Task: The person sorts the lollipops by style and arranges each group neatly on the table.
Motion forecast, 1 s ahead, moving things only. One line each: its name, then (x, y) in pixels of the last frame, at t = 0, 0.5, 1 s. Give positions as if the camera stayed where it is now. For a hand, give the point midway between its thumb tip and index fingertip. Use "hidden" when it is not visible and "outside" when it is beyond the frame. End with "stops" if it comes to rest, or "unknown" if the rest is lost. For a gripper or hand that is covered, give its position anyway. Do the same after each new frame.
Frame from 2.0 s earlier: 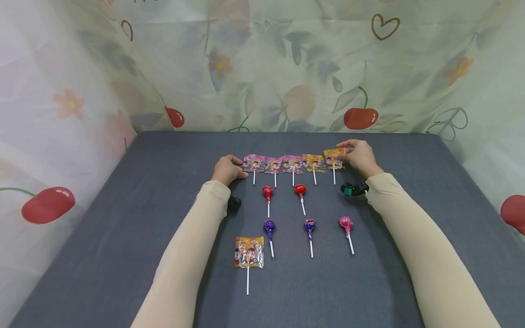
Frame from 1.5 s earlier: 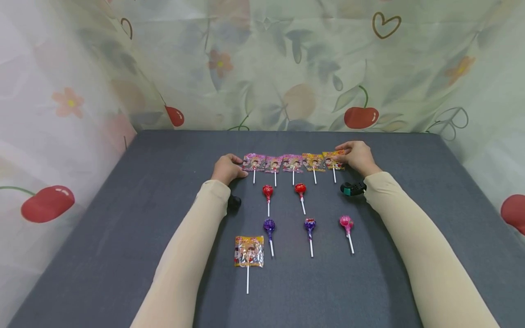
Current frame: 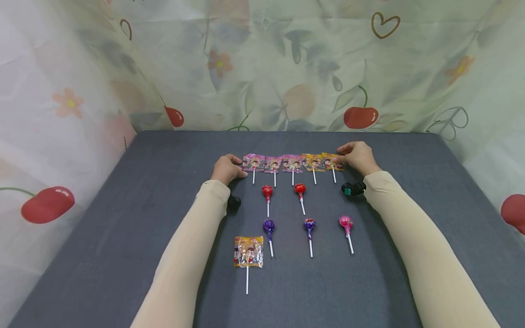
right hand: (333, 156) (333, 152) (309, 139)

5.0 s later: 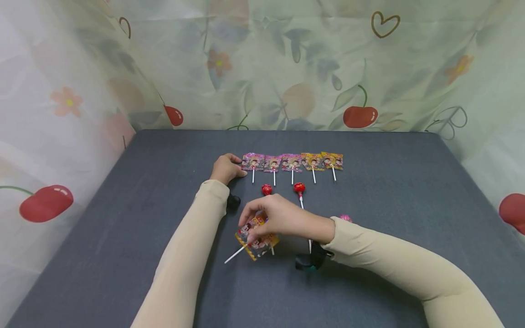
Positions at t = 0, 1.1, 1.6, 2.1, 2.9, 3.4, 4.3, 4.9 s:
flat lollipop in orange wrapper: (256, 237) (319, 163) (344, 154) (363, 146) (358, 158) (356, 160) stops
right hand: (245, 231) (315, 152) (346, 145) (362, 137) (354, 151) (353, 154) stops

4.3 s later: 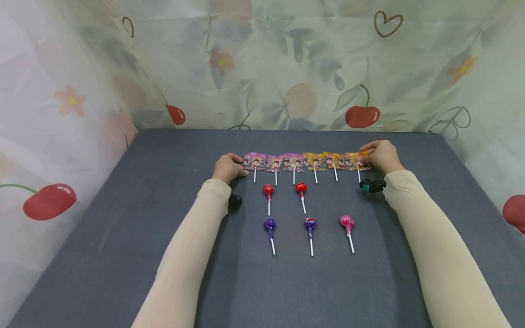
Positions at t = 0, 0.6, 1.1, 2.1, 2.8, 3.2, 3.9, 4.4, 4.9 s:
red round lollipop: (268, 193) (268, 193) (268, 193) (268, 193) (268, 193) (269, 195) (279, 198) stops
left hand: (245, 168) (246, 168) (245, 168) (245, 167) (268, 180) (272, 189) (281, 193) stops

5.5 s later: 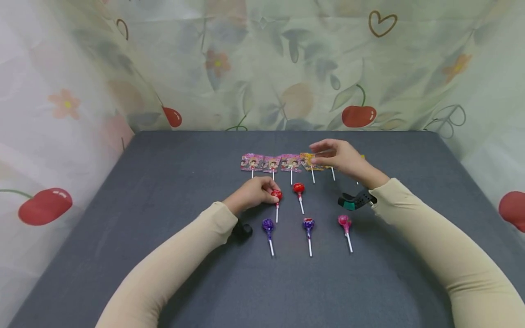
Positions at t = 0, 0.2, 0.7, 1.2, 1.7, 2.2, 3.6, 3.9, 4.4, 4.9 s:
red round lollipop: (299, 192) (299, 192) (299, 192) (295, 192) (287, 195) stops
right hand: (310, 155) (300, 172) (294, 188) (291, 187) (285, 191) stops

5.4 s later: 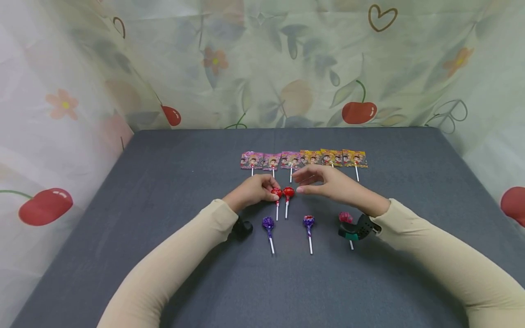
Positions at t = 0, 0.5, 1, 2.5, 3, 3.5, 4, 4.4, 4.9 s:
purple round lollipop with red label: (308, 225) (308, 225) (307, 224) (298, 194) stops
right hand: (294, 184) (298, 214) (301, 218) (294, 189) (294, 189) (293, 189) (293, 189) (288, 185) (268, 211)

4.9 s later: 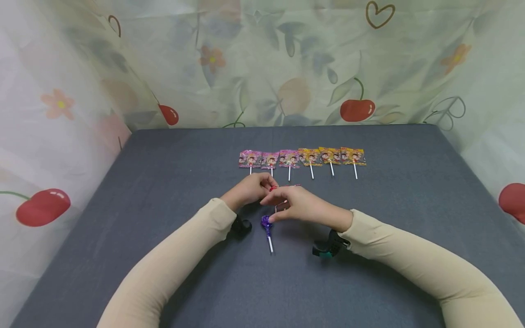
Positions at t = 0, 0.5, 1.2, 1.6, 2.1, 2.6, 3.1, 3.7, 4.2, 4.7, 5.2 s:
purple round lollipop: (267, 226) (266, 225) (269, 224) (284, 198) (307, 186) (310, 192) stops
right hand: (266, 210) (262, 220) (265, 219) (281, 192) (303, 181) (306, 186) (303, 187) (303, 186) (303, 186) (303, 186) (313, 182)

